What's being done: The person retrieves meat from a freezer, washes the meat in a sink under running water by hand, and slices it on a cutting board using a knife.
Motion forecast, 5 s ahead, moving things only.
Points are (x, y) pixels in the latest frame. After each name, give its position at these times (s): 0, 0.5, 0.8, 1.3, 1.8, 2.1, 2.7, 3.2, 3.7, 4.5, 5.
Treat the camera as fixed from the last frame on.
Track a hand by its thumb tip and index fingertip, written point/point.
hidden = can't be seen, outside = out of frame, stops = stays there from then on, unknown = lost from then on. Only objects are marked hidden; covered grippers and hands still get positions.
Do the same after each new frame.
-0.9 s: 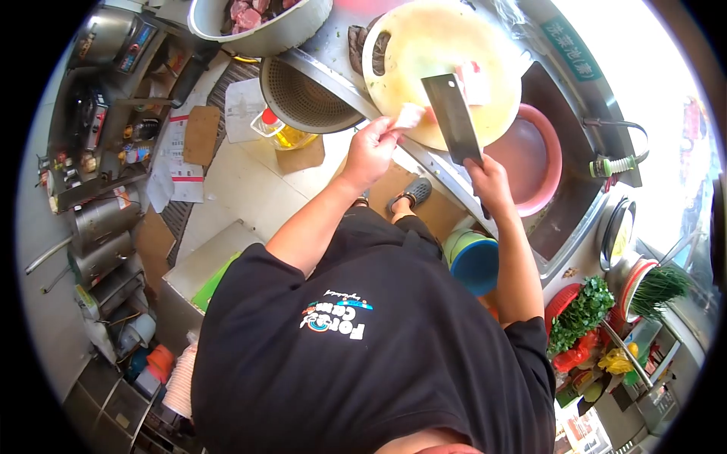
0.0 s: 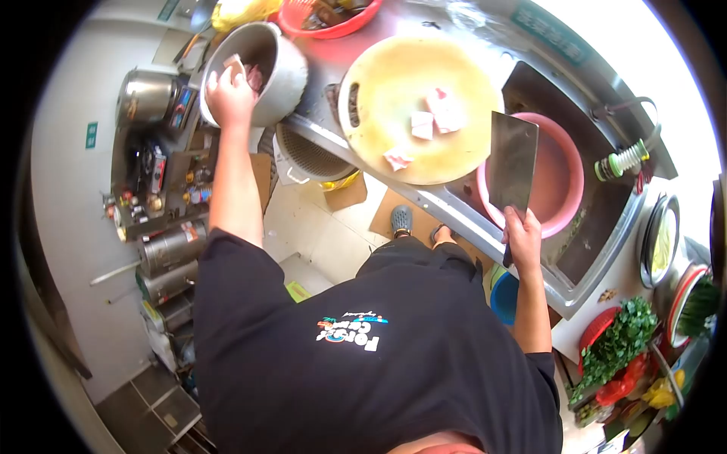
steel cleaver: (512, 162) (522, 182) (520, 179) (525, 186) (502, 174) (427, 156) (403, 159) (404, 158) (398, 169) (388, 187) (379, 180)
thin pale pork slice: (234, 65) (257, 81) (257, 81) (257, 81) (257, 81) (257, 81) (257, 81) (257, 81) (257, 81) (257, 81) hidden
square fatty pork chunk: (421, 125) (421, 125) (422, 124) (389, 71) stops
large pork belly piece: (445, 110) (445, 110) (445, 110) (445, 110) (438, 128) (397, 150) (397, 158) (396, 157) (387, 175) (394, 162) (390, 160)
left hand: (245, 72)/(239, 68) (406, 163)/(400, 140) (425, 131)/(425, 113) (412, 76)/(396, 64) (427, 140)/(425, 126) (394, 162)/(381, 147) (396, 166)/(388, 152) (394, 165)/(391, 154) (392, 183)/(377, 174) (376, 177)/(383, 170) (373, 179)/(378, 172)
right hand: (508, 209)/(505, 212) (516, 222)/(512, 227) (513, 221)/(510, 222) (516, 228)/(512, 229) (500, 215)/(497, 218) (459, 195)/(460, 191) (439, 189)/(444, 192) (435, 186)/(443, 188) (433, 194)/(438, 194) (430, 222)/(425, 205) (416, 218)/(413, 196)

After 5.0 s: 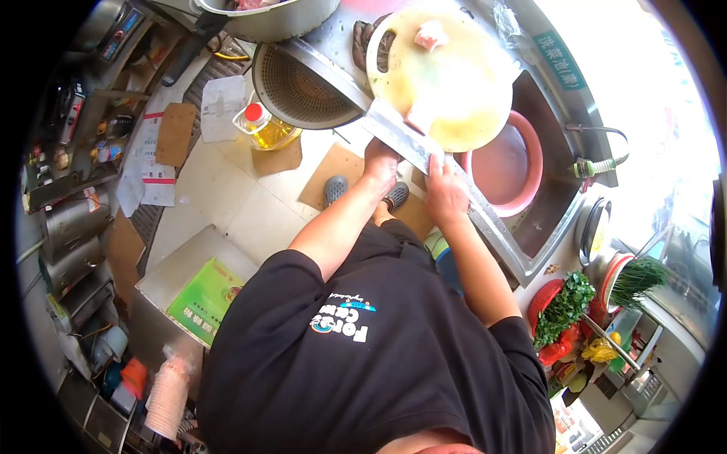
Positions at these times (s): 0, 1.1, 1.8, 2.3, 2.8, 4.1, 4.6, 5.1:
steel cleaver: (400, 135) (410, 124) (396, 120) (392, 116) (391, 114) (465, 95) (435, 129) (422, 144)
large pork belly piece: (419, 117) (416, 119) (415, 118) (412, 119) (414, 117) (408, 106) (398, 114) (421, 112)
left hand: (401, 131)/(401, 126) (410, 126)/(401, 133) (416, 132)/(417, 130) (416, 134)/(417, 131) (416, 136)/(417, 134) (429, 123)/(431, 126) (387, 114)/(381, 105) (412, 124)/(413, 134)
right hand: (436, 181)/(439, 158) (443, 163)/(440, 156) (433, 166)/(434, 145) (433, 161)/(433, 143) (435, 161)/(436, 147) (488, 138)/(485, 135) (460, 171)/(459, 166) (460, 182)/(457, 167)

